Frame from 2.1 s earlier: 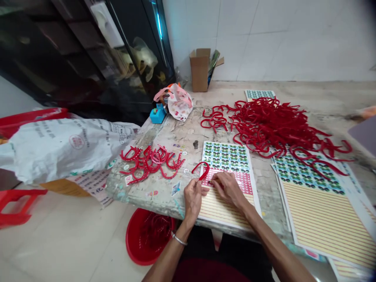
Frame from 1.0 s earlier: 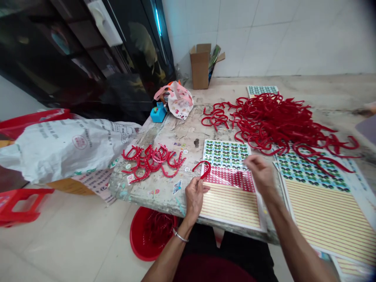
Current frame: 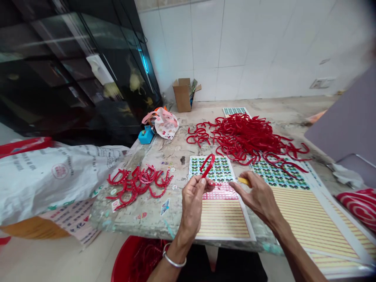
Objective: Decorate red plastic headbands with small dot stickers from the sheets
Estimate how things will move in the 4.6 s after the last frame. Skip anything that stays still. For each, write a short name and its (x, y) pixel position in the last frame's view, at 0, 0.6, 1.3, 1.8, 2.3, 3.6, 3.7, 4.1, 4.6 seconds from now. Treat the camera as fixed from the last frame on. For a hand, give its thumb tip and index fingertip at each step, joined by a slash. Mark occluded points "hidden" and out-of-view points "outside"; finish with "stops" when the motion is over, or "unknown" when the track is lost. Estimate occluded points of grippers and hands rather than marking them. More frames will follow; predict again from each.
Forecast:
red plastic headband: (209, 164) (218, 168) (220, 184) (220, 186) (220, 186) (218, 188) stops
red polka-dot sticker strip: (222, 184) (223, 185) (228, 181) (227, 181) (229, 177) (226, 182) (228, 183) (242, 181) (235, 180)
yellow-handled craft knife: (243, 181) (255, 196) stops
left hand: (206, 179)/(210, 181) (216, 185)/(219, 185) (220, 194)/(225, 195) (223, 195)/(226, 196) (222, 196)/(226, 196) (219, 195)/(222, 202) stops
right hand: (233, 185)/(240, 183) (232, 187)/(229, 187) (227, 184)/(227, 188) (225, 186)/(226, 189) (224, 187)/(226, 190) (222, 189)/(222, 192) (223, 189)/(222, 191) (223, 189)/(219, 186) (224, 189)/(221, 191)

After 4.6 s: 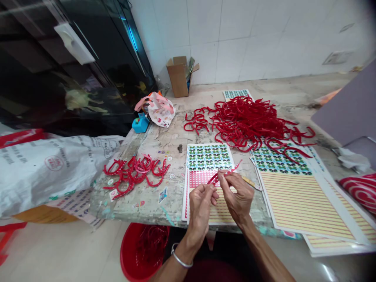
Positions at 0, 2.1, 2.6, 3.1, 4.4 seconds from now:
red plastic headband: (214, 179) hidden hidden outside (179, 201)
red polka-dot sticker strip: (233, 169) hidden hidden outside (181, 194)

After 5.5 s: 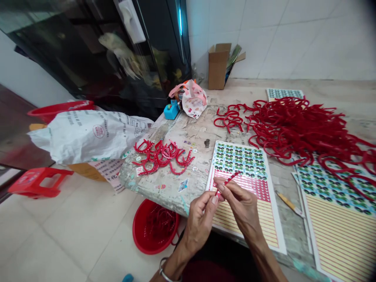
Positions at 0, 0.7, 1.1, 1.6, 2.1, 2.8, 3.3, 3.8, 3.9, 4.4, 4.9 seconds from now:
red plastic headband: (218, 192) (221, 194) (221, 193) (224, 191) (224, 191) (221, 193) (215, 190) (216, 188) (215, 188) (215, 193) (169, 151)
red polka-dot sticker strip: (228, 180) (234, 187) (231, 190) (235, 184) (234, 181) (224, 187) (218, 185) (218, 188) (217, 188) (217, 195) (168, 155)
left hand: (216, 197)/(224, 204) (223, 204)/(228, 198) (224, 199)/(229, 195) (226, 202)/(231, 198) (225, 203)/(231, 201) (227, 218)/(231, 223) (223, 210)/(228, 217) (221, 208)/(227, 212) (220, 206)/(225, 213) (215, 209)/(222, 208) (181, 173)/(181, 168)
right hand: (221, 188)/(216, 188) (229, 190)/(225, 190) (229, 194)/(226, 194) (230, 187)/(227, 192) (226, 190)/(223, 182) (226, 199)/(221, 176) (220, 200)/(217, 176) (220, 200)/(219, 177) (219, 199)/(218, 178) (218, 181)/(218, 184) (225, 189)/(219, 193)

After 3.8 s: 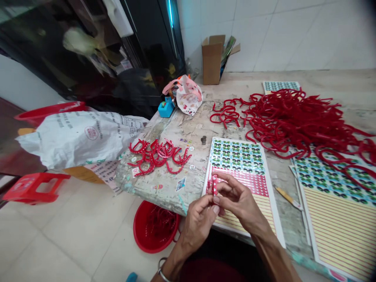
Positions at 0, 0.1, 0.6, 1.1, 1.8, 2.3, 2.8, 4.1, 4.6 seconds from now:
red plastic headband: (213, 186) (213, 186) (214, 190) (165, 151) stops
red plastic headband: hidden hidden hidden hidden hidden (236, 170) (237, 167) (205, 168) (210, 167)
red polka-dot sticker strip: (215, 186) (214, 186) (214, 193) (164, 155) stops
yellow-handled craft knife: (287, 197) (287, 197) (287, 197) (287, 197) (287, 197) (287, 197) (287, 197) hidden (215, 181)
left hand: (218, 208)/(224, 211) (216, 206)/(223, 212) (212, 208)/(219, 207) (177, 172)/(177, 167) (208, 194)/(211, 188) (226, 188)/(229, 186) (219, 184)/(225, 187) (205, 183)/(205, 183) (208, 184)/(209, 181)
right hand: (216, 199)/(215, 175) (215, 199)/(214, 176) (214, 180)/(214, 183) (222, 187)/(216, 191) (265, 123)/(261, 126) (244, 178)/(240, 177) (251, 190)/(246, 190) (245, 184)/(242, 180) (219, 179)/(219, 180)

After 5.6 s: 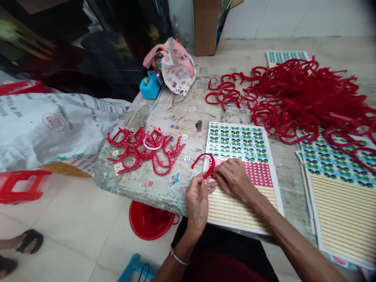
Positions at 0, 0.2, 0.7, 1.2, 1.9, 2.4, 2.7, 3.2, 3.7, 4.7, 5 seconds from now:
red plastic headband: (208, 160) (207, 160) (209, 159) (209, 159) (209, 159) (211, 161) (214, 161) (237, 150) (257, 144) (240, 175) (240, 175)
red polka-dot sticker strip: (255, 184) (255, 184) (255, 184) (255, 184) (249, 184) (337, 170) (330, 195) hidden hidden hidden hidden
yellow-handled craft knife: (215, 175) (215, 174) (216, 174) (218, 174) (219, 173) (371, 146) (337, 157) (271, 178) (261, 196) (254, 197) (254, 197)
left hand: (207, 180)/(208, 177) (207, 179)/(209, 177) (207, 180)/(209, 177) (207, 180)/(209, 177) (208, 180)/(209, 176) (211, 182)/(211, 177) (214, 180)/(215, 179) (233, 183)/(237, 183) (250, 176)/(253, 176) (244, 191)/(248, 194) (246, 193)/(249, 194)
right hand: (216, 175)/(217, 175) (218, 174)/(217, 175) (218, 174)/(217, 175) (219, 175)/(217, 174) (216, 177)/(217, 177) outside/(370, 144) (308, 163)/(310, 161) (259, 180)/(272, 175) (253, 197)/(250, 188) (255, 180)/(245, 175) (254, 179)/(244, 168)

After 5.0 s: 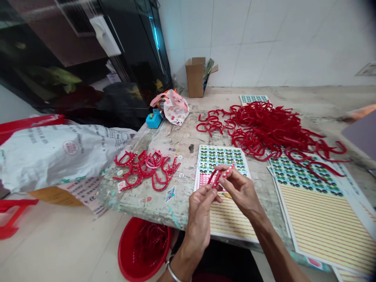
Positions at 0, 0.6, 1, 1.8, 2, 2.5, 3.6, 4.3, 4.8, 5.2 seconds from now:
red plastic headband: (214, 178) (213, 179) (212, 180) (213, 182) (214, 183) (216, 186) (222, 196) (225, 199) (225, 199) (223, 192)
red polka-dot sticker strip: (227, 172) (225, 173) (227, 171) (232, 172) (231, 168) (233, 168) (233, 186) (231, 182) (227, 190) (225, 189)
left hand: (218, 190)/(220, 190) (217, 190)/(221, 192) (215, 187)/(219, 196) (215, 188)/(220, 193) (215, 190)/(220, 196) (217, 194)/(222, 199) (227, 198)/(230, 203) (227, 209)/(232, 210) (227, 208)/(232, 209) (225, 207)/(231, 205)
right hand: (221, 179)/(217, 174) (219, 180)/(215, 175) (219, 182)/(216, 183) (220, 181)/(215, 179) (221, 179)/(217, 182) (224, 181)/(220, 184) (224, 194)/(220, 193) (227, 189)/(221, 188) (225, 192)/(220, 184) (223, 200)/(221, 181)

